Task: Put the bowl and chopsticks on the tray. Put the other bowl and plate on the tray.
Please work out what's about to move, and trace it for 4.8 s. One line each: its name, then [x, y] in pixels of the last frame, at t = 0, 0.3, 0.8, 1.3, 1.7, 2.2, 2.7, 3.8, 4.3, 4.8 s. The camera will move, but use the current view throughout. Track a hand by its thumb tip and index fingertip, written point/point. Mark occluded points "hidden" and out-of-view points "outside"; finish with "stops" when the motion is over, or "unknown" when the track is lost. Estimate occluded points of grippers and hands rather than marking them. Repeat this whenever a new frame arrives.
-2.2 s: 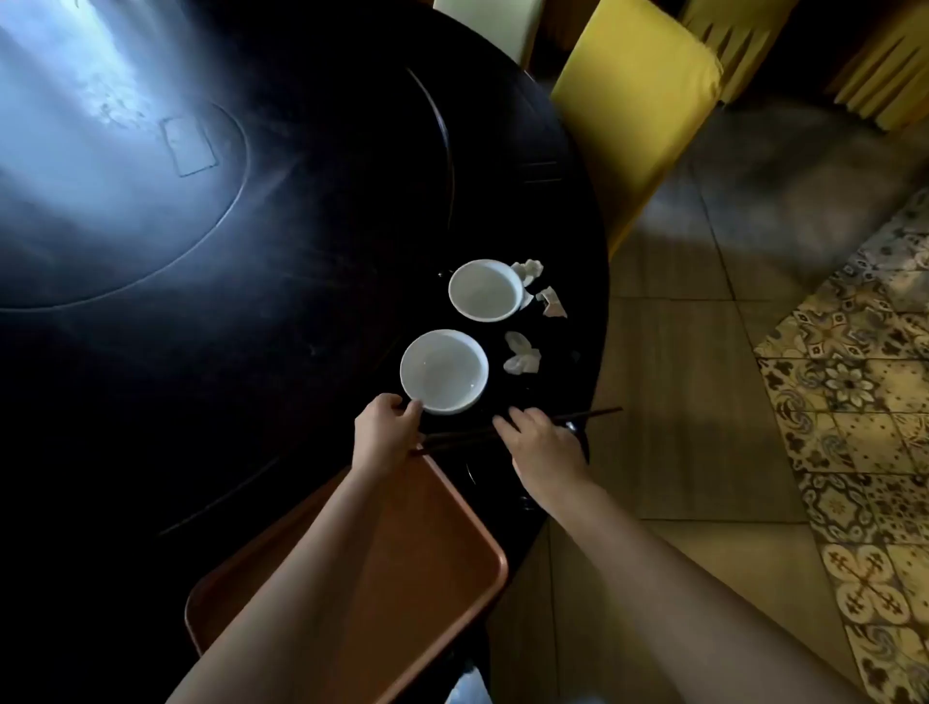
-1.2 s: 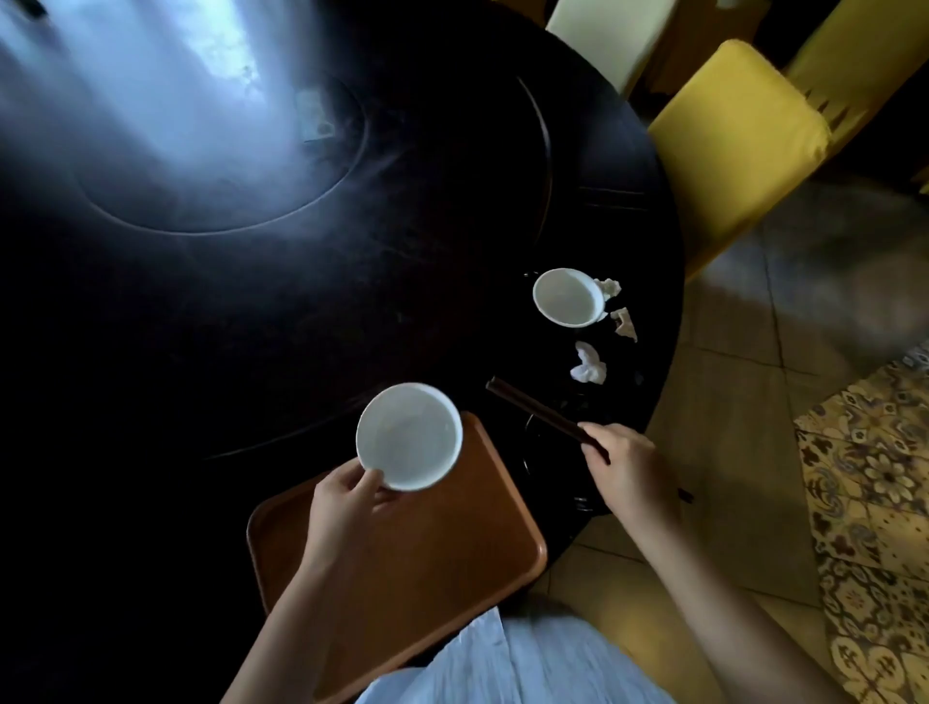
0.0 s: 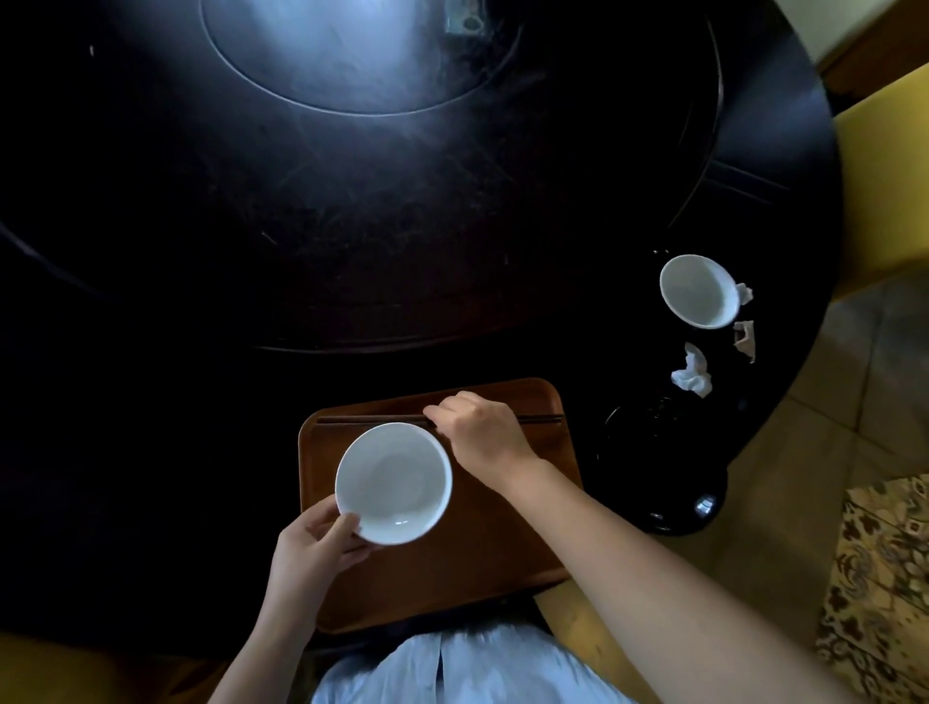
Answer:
white bowl: [393, 483] [391, 482] [366, 455] [364, 453] [350, 453] stops
black cup with white interior: [698, 292] [698, 292] [698, 292] [698, 292] [698, 292] [698, 292] [700, 290] [559, 436] [537, 462] [509, 456]
black saucer: [663, 470] [663, 470] [663, 470] [663, 470] [663, 470] [663, 470] [681, 462] [517, 474] [518, 472] [498, 465]
left hand: [357, 513]/[362, 493] [353, 510]/[358, 490] [330, 485]/[340, 466] [325, 479]/[339, 465] [417, 533]/[429, 532] [628, 436]/[607, 388] [603, 437]/[609, 438] [468, 500]/[458, 483] [483, 516]/[488, 510] [446, 497]/[433, 493]
right hand: [457, 432]/[440, 425] [457, 426]/[443, 417] [491, 428]/[483, 418] [482, 445]/[486, 406] [528, 428]/[529, 396] [701, 353]/[700, 315] [705, 346]/[715, 345] [584, 470]/[586, 490] [573, 468]/[573, 421] [556, 450]/[548, 410]

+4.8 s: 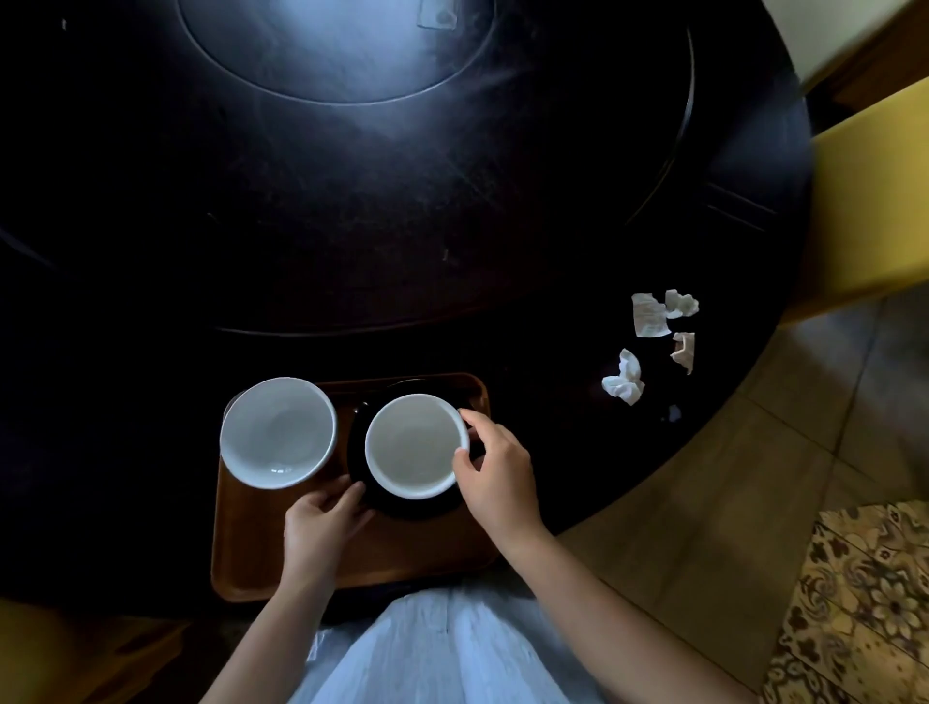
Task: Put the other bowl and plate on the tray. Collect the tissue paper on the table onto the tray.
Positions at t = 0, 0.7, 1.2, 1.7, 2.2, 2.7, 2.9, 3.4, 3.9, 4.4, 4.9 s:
crumpled white tissue: [624, 379] [624, 379] [624, 379] [639, 387] [625, 380] [661, 327] [666, 326] [657, 362] [568, 479] [379, 540] [362, 532]
flat white paper scrap: [650, 315] [650, 315] [650, 315] [650, 315] [650, 315] [657, 310] [661, 313] [650, 345] [563, 459] [379, 519] [363, 508]
stained crumpled tissue: [681, 303] [681, 303] [681, 303] [681, 303] [681, 303] [680, 306] [679, 306] [682, 346] [597, 448] [473, 526] [472, 526]
small folded tissue piece: [684, 351] [684, 351] [684, 351] [678, 355] [684, 351] [684, 322] [683, 321] [686, 364] [601, 467] [470, 544] hidden
left hand: [361, 482]/[354, 477] [372, 483]/[366, 466] [547, 481]/[554, 467] [625, 394]/[645, 365] [615, 392]/[624, 375] [656, 327]/[659, 322] [661, 321]/[662, 318] [656, 376]/[660, 359] [575, 500]/[574, 480] [377, 561]/[378, 540] [367, 560]/[361, 502]
right hand: [464, 444]/[462, 405] [466, 437]/[473, 399] [608, 425]/[608, 401] [691, 361]/[681, 333] [695, 361]/[688, 338] [698, 315]/[685, 298] [696, 315]/[683, 302] [692, 367]/[691, 350] [606, 466]/[611, 452] [468, 557]/[484, 536] [460, 553]/[483, 516]

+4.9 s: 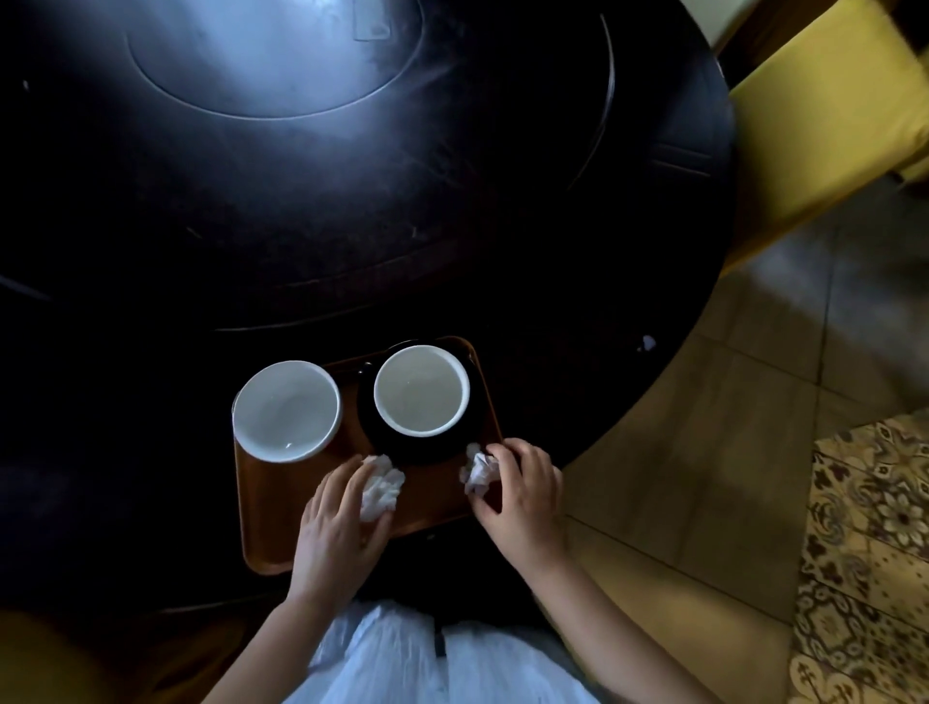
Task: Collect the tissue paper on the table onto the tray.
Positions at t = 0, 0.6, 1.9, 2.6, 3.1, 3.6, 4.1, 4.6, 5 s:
crumpled white tissue: [380, 491] [371, 494] [613, 415] [658, 304] [649, 313] [646, 311] [639, 341] [644, 387] [643, 372]
left hand: [389, 513]/[374, 464] [382, 529]/[366, 465] [557, 440]/[539, 396] [562, 398]/[533, 363] stops
right hand: [474, 495]/[489, 457] [382, 514]/[374, 491] [624, 426]/[616, 416] [664, 313]/[659, 304] [655, 321]/[649, 311] [655, 318]/[644, 306] [643, 357]/[632, 345] [655, 399]/[638, 391] [652, 386]/[641, 375]

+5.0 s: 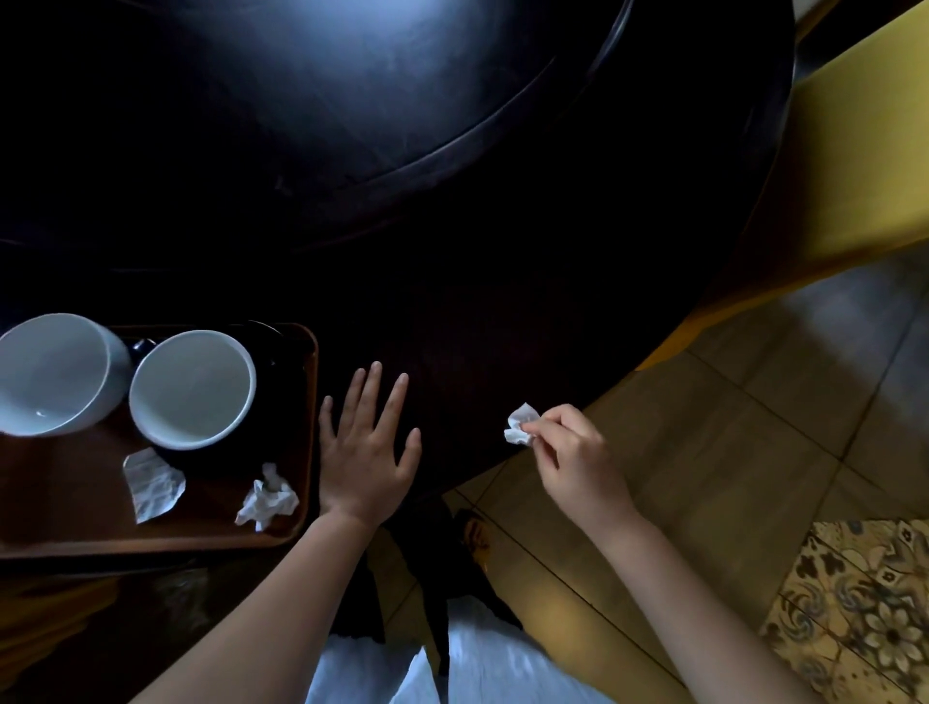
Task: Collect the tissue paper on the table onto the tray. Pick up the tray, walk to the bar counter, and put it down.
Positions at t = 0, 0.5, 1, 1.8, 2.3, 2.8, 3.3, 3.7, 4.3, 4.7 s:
crumpled white tissue: [521, 424] [316, 282] [330, 300] [472, 413] [427, 528] outside outside outside outside outside
left hand: [413, 429]/[399, 376] [409, 433]/[394, 384] [409, 432]/[395, 383] [472, 451]/[469, 392] [425, 477]/[428, 463] [206, 520]/[200, 504] [67, 512]/[60, 491] [73, 518]/[57, 483] [3, 440]/outside outside/[26, 423]
right hand: [535, 443]/[524, 426] [358, 303]/[363, 305] [374, 330]/[386, 337] [487, 433]/[484, 419] [473, 458]/[466, 434] [365, 461]/[386, 398] [355, 467]/[383, 400] [364, 460]/[387, 403] [309, 425]/[326, 400] [320, 428]/[324, 415]

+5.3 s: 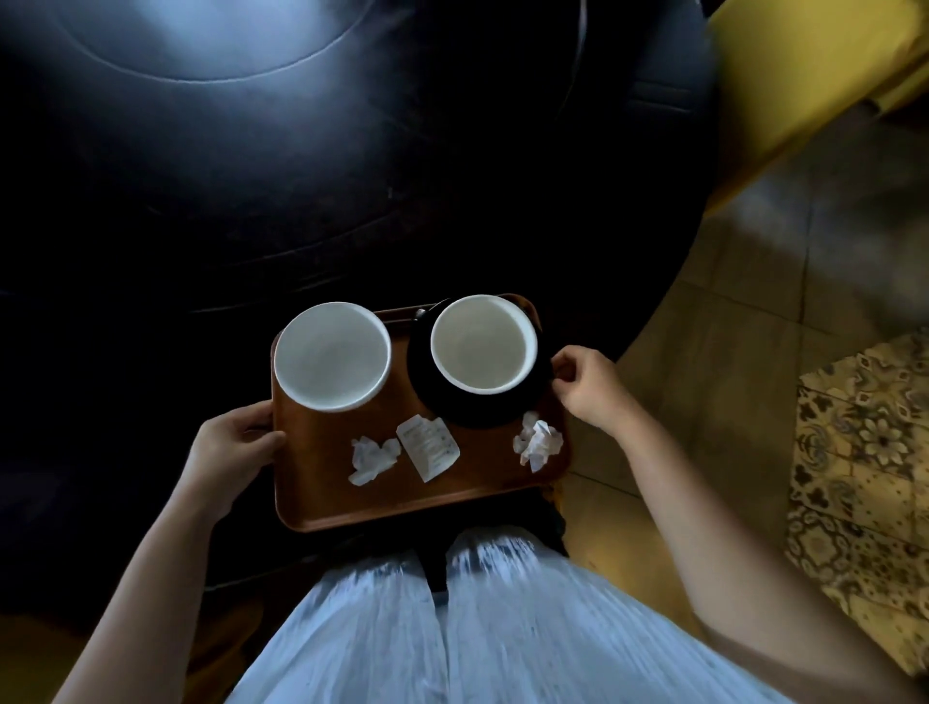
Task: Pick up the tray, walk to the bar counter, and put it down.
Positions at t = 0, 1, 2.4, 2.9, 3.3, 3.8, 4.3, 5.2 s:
brown tray: [418, 412] outside outside outside hidden hidden hidden hidden
left hand: [286, 439]/[302, 404] [759, 594]/[788, 560] outside outside unknown
right hand: [551, 381]/[547, 375] outside outside unknown

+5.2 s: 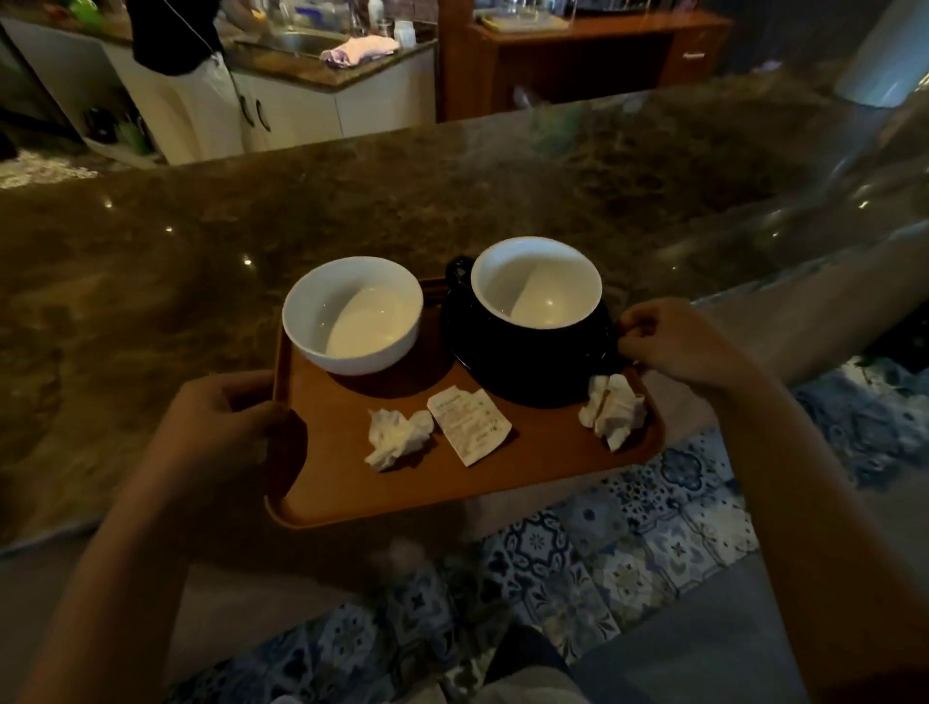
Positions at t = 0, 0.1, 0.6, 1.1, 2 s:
brown tray: [454, 392] [456, 361] [448, 249] [434, 227] [423, 229]
left hand: [286, 397]/[308, 378] [298, 365]/[321, 346] [334, 261]/[339, 251] [331, 239]/[334, 237] [324, 261]/[318, 244]
right hand: [617, 345]/[618, 347] [606, 315]/[608, 318] [551, 202]/[553, 208] [522, 199]/[522, 198] [515, 200]/[494, 186]

